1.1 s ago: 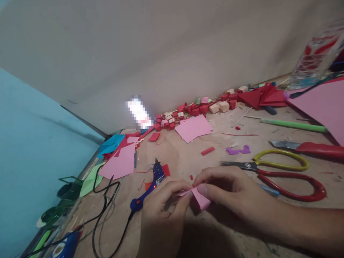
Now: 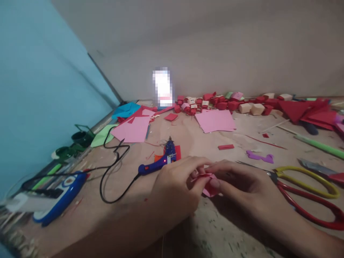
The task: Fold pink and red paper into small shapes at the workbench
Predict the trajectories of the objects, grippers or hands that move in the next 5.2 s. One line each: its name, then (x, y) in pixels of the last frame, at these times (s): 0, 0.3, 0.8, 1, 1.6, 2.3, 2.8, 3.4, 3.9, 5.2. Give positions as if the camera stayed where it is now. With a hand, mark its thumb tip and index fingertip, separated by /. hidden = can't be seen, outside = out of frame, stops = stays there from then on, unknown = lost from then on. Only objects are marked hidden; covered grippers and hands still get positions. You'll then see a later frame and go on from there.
small pink folded paper box: (209, 184) (213, 182) (218, 175) (217, 175) (216, 176) (213, 182) (217, 177) (216, 181) (211, 180) (208, 181)
left hand: (202, 175)/(211, 166) (209, 177)/(211, 157) (209, 174)/(213, 173) (208, 174)/(212, 174) (211, 177)/(209, 177) (208, 177)/(200, 179) (211, 181)/(213, 187) (211, 178)/(211, 181) (202, 173)/(205, 173) (199, 175)/(211, 175)
right hand: (206, 179)/(202, 174) (211, 172)/(211, 173) (212, 168)/(215, 168) (215, 167)/(213, 169) (218, 168)/(213, 170) (217, 175)/(214, 179) (216, 173)/(214, 178) (220, 175)/(214, 177) (219, 173)/(214, 171) (213, 179)/(210, 174)

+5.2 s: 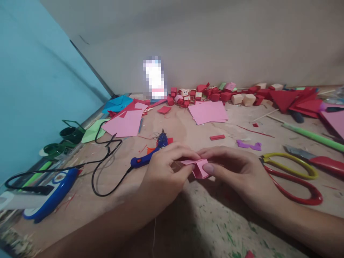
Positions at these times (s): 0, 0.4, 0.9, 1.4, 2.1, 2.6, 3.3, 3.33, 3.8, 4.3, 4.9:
small pink folded paper box: (198, 168) (198, 170) (211, 162) (208, 163) (211, 171) (210, 172) (207, 170) (208, 170) (203, 169) stops
left hand: (191, 164)/(201, 163) (190, 162)/(200, 163) (206, 167)/(205, 156) (205, 163)/(205, 159) (205, 166)/(206, 165) (204, 168)/(206, 163) (204, 164)/(202, 164) (204, 164)/(202, 165) (197, 166)/(200, 167) (192, 165)/(198, 166) (189, 163)/(195, 167)
right hand: (202, 166)/(200, 162) (202, 166)/(201, 164) (210, 155)/(210, 150) (211, 159)/(208, 152) (204, 166)/(200, 165) (203, 167)/(204, 165) (204, 163)/(202, 163) (203, 163)/(202, 163) (201, 163)/(201, 164) (201, 164)/(199, 168) (205, 161)/(204, 159)

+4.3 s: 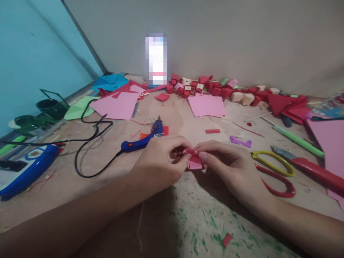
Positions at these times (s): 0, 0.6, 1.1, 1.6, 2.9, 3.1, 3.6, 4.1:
small pink folded paper box: (193, 159) (197, 158) (201, 154) (194, 159) (196, 159) (196, 159) (197, 163) (194, 166)
right hand: (197, 153)/(194, 157) (202, 150)/(201, 149) (205, 146)/(204, 147) (200, 153)/(197, 151) (201, 150)/(197, 146) (198, 151)/(191, 148) (196, 155)/(189, 152) (195, 160)/(190, 159)

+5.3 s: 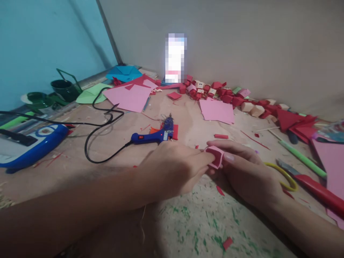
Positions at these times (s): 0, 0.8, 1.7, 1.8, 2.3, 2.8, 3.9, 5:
small pink folded paper box: (214, 157) (219, 155) (208, 161) (207, 162) (208, 163) (210, 164) (211, 158) (214, 162)
left hand: (208, 167)/(206, 166) (214, 172)/(217, 159) (201, 153)/(208, 154) (202, 153)/(208, 155) (202, 152)/(211, 156) (203, 153)/(213, 156) (213, 163)/(215, 158) (214, 167)/(218, 163)
right hand: (221, 157)/(214, 144) (225, 154)/(216, 142) (214, 161)/(207, 151) (213, 161)/(207, 153) (213, 163)/(207, 153) (217, 157)/(212, 153) (210, 155)/(208, 154) (212, 156)/(205, 161)

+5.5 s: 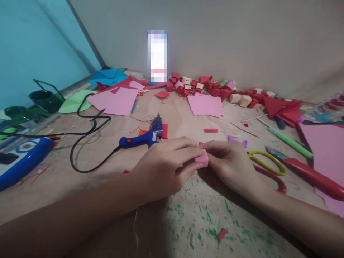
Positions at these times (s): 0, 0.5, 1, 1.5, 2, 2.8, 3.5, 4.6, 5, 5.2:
small pink folded paper box: (202, 159) (204, 159) (205, 160) (205, 160) (203, 158) (204, 160) (204, 159) (198, 138) (199, 142) (198, 142)
left hand: (202, 162)/(206, 158) (202, 165)/(208, 154) (200, 167)/(210, 155) (201, 164)/(210, 154) (200, 161)/(210, 154) (202, 162)/(212, 156) (201, 163)/(210, 156) (189, 146)/(194, 134) (189, 148)/(196, 134) (189, 147)/(196, 138)
right hand: (198, 155)/(191, 158) (195, 157)/(193, 156) (194, 158)/(194, 164) (194, 157)/(191, 159) (196, 155)/(193, 162) (197, 154)/(194, 164) (197, 156)/(196, 167) (206, 142)/(196, 135) (207, 142)/(202, 134) (206, 142)/(200, 136)

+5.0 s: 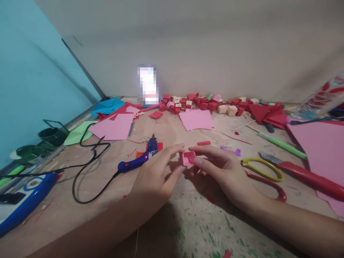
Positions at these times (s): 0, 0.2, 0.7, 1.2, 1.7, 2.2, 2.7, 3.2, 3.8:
small pink folded paper box: (188, 158) (188, 159) (191, 170) (192, 172) stops
left hand: (180, 165)/(185, 151) (181, 164)/(186, 155) (188, 174)/(194, 166) (190, 176)/(195, 169) (190, 175)/(195, 169) (189, 175)/(196, 170) stops
right hand: (194, 158)/(190, 151) (193, 158)/(189, 153) (193, 168)/(189, 176) (193, 168)/(190, 177) (192, 170)/(190, 179) (192, 169)/(193, 182) (193, 169)/(194, 185) (193, 170)/(191, 182) (193, 171)/(188, 180)

